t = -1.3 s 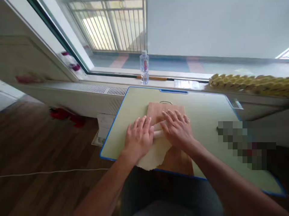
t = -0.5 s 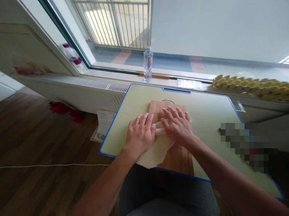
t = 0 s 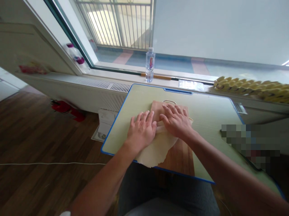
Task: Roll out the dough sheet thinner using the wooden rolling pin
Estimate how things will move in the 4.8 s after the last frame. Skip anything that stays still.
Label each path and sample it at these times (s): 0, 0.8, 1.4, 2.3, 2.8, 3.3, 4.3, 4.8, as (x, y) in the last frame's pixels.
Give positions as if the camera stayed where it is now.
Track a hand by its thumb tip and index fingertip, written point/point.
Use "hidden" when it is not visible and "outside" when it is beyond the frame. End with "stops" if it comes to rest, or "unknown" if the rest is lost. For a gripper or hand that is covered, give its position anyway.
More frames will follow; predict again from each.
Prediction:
wooden rolling pin: (160, 128) (160, 125) (159, 123) (158, 122) (159, 123) (165, 136) (156, 132) (161, 141)
pale dough sheet: (158, 143) (157, 142) (156, 140) (157, 140) (156, 139) (162, 139) (160, 141) (160, 141)
left hand: (155, 123)/(153, 113) (154, 122)/(153, 112) (152, 117)/(151, 108) (151, 115)/(152, 108) (154, 119)/(151, 109) (164, 142)/(161, 129) (149, 136)/(150, 132) (155, 151)/(159, 140)
right hand: (162, 114)/(163, 105) (161, 112)/(162, 103) (159, 105)/(161, 98) (157, 102)/(161, 97) (161, 106)/(164, 99) (171, 124)/(173, 114) (153, 113)/(154, 103) (162, 125)/(161, 113)

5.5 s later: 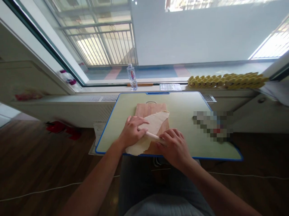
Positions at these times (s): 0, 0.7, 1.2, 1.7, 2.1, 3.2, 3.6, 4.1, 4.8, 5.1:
wooden rolling pin: (152, 136) (157, 133) (153, 137) (159, 133) (155, 134) (165, 130) (158, 133) (166, 127) (161, 130) (168, 126)
left hand: (147, 128)/(150, 125) (159, 113)/(159, 108) (151, 120)/(153, 114) (163, 113)/(164, 109) (156, 117)/(158, 111) (168, 111)/(168, 107) (157, 120)/(158, 113) (166, 111)/(167, 107) (160, 118)/(160, 112) (171, 109)/(170, 104)
right hand: (158, 142)/(160, 141) (159, 136)/(164, 124) (154, 144)/(158, 130) (160, 140)/(165, 127) (157, 141)/(159, 128) (166, 134)/(172, 123) (161, 140)/(165, 128) (168, 130)/(174, 120) (165, 135)/(167, 125) (170, 131)/(174, 122)

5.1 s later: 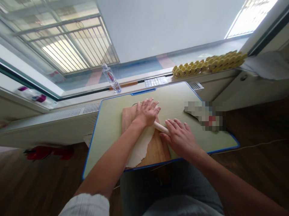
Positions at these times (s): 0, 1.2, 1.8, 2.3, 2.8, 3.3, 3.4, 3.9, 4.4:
wooden rolling pin: (160, 127) (159, 127) (161, 124) (137, 139) (129, 135) (131, 138) (131, 138) (126, 135) (122, 133)
pale dough sheet: (143, 135) (143, 136) (141, 134) (138, 137) (136, 139) (138, 140) (138, 140) (136, 138) (137, 138)
left hand: (159, 107)/(158, 102) (156, 110)/(155, 103) (158, 113)/(157, 108) (133, 147)/(129, 142) (127, 145)/(127, 137) (127, 149)/(129, 138) (128, 150)/(129, 138) (120, 140)/(122, 136) (120, 139)/(119, 135)
right hand: (163, 132)/(165, 121) (162, 133)/(163, 125) (165, 128)/(165, 126) (147, 136)/(145, 130) (128, 124)/(128, 116) (130, 127)/(130, 119) (131, 127)/(130, 119) (121, 122)/(123, 115) (121, 127)/(121, 121)

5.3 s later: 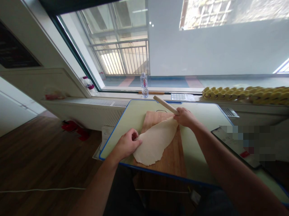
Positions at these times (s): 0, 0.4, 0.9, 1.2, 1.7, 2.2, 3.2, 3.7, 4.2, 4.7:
wooden rolling pin: (167, 106) (172, 111) (169, 122) (163, 131) (165, 134) (166, 131) (165, 131) (165, 131) (166, 132) (166, 134)
pale dough sheet: (155, 140) (148, 137) (142, 142) (140, 140) (138, 141) (141, 139) stops
left hand: (140, 141)/(138, 139) (132, 129)/(131, 127) (122, 133)/(123, 129) (124, 126)/(126, 122) (159, 130)/(161, 126) (159, 123)/(159, 118) (160, 125)/(158, 118) (159, 119)/(157, 117) (161, 121)/(158, 115) (162, 128)/(159, 120)
right hand: (176, 116)/(175, 115) (179, 125)/(179, 125) (178, 135)/(180, 136) (172, 138)/(170, 135) (172, 135)/(172, 133) (173, 125)/(171, 119) (171, 124)/(174, 115) (168, 118)/(171, 115) unknown

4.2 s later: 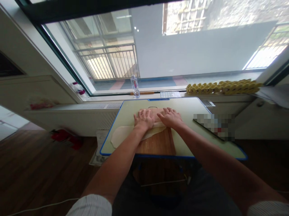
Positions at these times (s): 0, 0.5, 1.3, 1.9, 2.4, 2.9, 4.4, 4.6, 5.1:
wooden rolling pin: (158, 124) (158, 125) (158, 127) (157, 125) (157, 123) (158, 127) (158, 129) (159, 131) (160, 136)
left hand: (152, 115)/(149, 110) (154, 120)/(151, 114) (153, 123)/(150, 116) (152, 122)/(150, 116) (152, 119)/(150, 112) (153, 123)/(151, 117) (154, 126)/(152, 119) (154, 128)/(152, 120) (155, 137)/(153, 126)

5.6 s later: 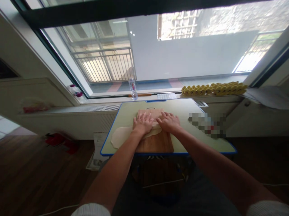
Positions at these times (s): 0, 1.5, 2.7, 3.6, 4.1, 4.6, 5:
wooden rolling pin: (155, 124) (154, 121) (154, 121) (157, 127) (154, 120) (158, 130) (156, 125)
left hand: (152, 119)/(150, 114) (151, 112)/(149, 109) (152, 112)/(149, 109) (155, 122)/(151, 116) (153, 110)/(149, 107) (156, 127)/(150, 119) (152, 122)/(149, 117)
right hand: (157, 118)/(161, 112) (155, 112)/(160, 107) (154, 111)/(159, 107) (159, 121)/(163, 118) (153, 111)/(160, 107) (160, 122)/(163, 114) (157, 118)/(158, 113)

